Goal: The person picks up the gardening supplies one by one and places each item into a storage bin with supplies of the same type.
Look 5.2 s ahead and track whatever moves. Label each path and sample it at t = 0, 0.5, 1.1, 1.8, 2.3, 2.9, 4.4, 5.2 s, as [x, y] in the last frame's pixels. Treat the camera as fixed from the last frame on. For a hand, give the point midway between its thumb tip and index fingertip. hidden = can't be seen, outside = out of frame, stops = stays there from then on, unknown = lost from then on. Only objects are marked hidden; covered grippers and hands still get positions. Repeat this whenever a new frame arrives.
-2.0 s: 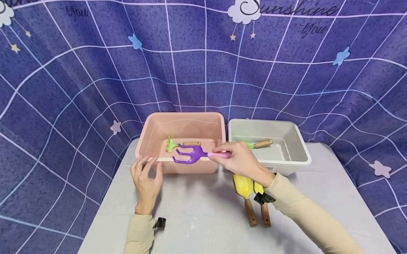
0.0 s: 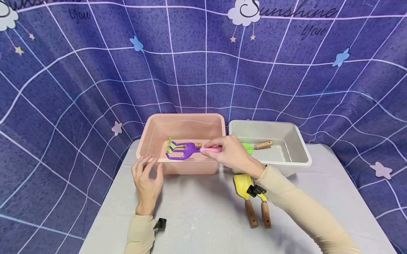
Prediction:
purple hand rake with pink handle: [195, 150] [195, 149] [194, 147] [193, 144] [193, 141] [190, 138] [185, 138] [183, 142]
right hand: [198, 151] [197, 150] [197, 148] [197, 145] [196, 141] [193, 138] [187, 137] [184, 141]

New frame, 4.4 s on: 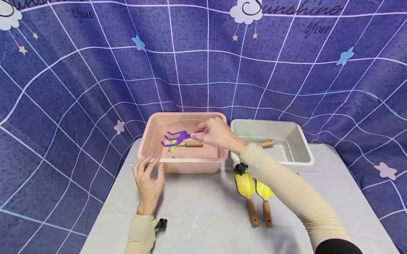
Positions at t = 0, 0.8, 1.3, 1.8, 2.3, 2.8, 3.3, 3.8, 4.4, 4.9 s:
purple hand rake with pink handle: [186, 137] [184, 141] [184, 142] [183, 145] [184, 144] [183, 142] [182, 140] [190, 152] stops
right hand: [188, 136] [185, 140] [185, 142] [184, 145] [185, 144] [184, 142] [182, 140] [184, 139] [189, 139] [191, 140]

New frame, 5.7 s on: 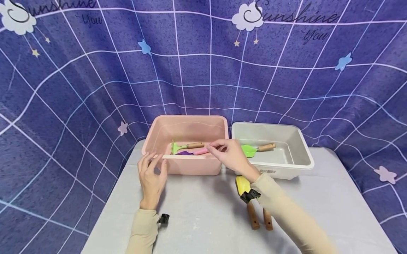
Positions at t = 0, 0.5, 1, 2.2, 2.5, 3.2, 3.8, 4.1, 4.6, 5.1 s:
left hand: [159, 158] [159, 158] [160, 158] [160, 158] [161, 160] [165, 163] [170, 167] [175, 169] [188, 172] [201, 175]
right hand: [203, 148] [207, 153] [214, 155] [239, 166] [242, 168] [252, 172] [250, 179] [251, 182] [254, 186] [258, 189]

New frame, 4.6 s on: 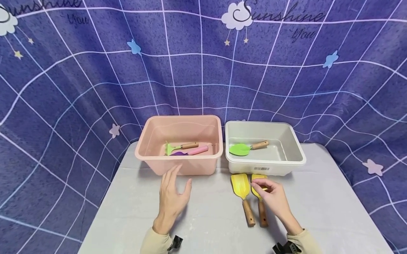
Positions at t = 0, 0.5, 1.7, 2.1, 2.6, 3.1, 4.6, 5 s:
left hand: [182, 172] [195, 175] [220, 175] [223, 173] [228, 168] [230, 166] [235, 160] [235, 160]
right hand: [248, 183] [252, 187] [254, 196] [253, 197] [256, 200] [256, 202] [259, 203] [266, 202]

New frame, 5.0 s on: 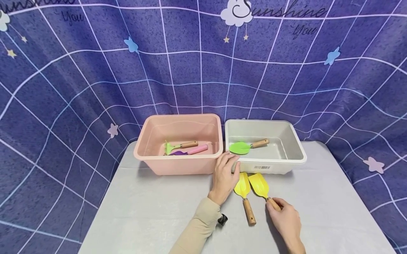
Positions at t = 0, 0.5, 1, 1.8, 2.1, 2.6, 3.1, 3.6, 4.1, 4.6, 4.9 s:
yellow square shovel with wooden handle: [266, 196] [268, 196] [271, 196] [275, 194] [276, 195] [278, 194] [280, 194] [281, 194] [284, 193] stops
right hand: [267, 201] [269, 200] [272, 198] [275, 197] [277, 197] [278, 196] [280, 197] [282, 197] [285, 196] [287, 196] [289, 195]

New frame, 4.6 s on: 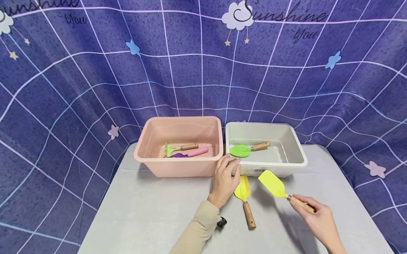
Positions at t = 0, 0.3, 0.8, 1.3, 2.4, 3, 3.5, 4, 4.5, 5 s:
yellow square shovel with wooden handle: [286, 195] [287, 195] [287, 194] [287, 188] [294, 179] [296, 172] [291, 167] [289, 164] [286, 162] [284, 160]
right hand: [288, 199] [289, 198] [289, 197] [291, 191] [296, 181] [298, 175] [294, 168] [291, 166] [289, 163] [287, 160]

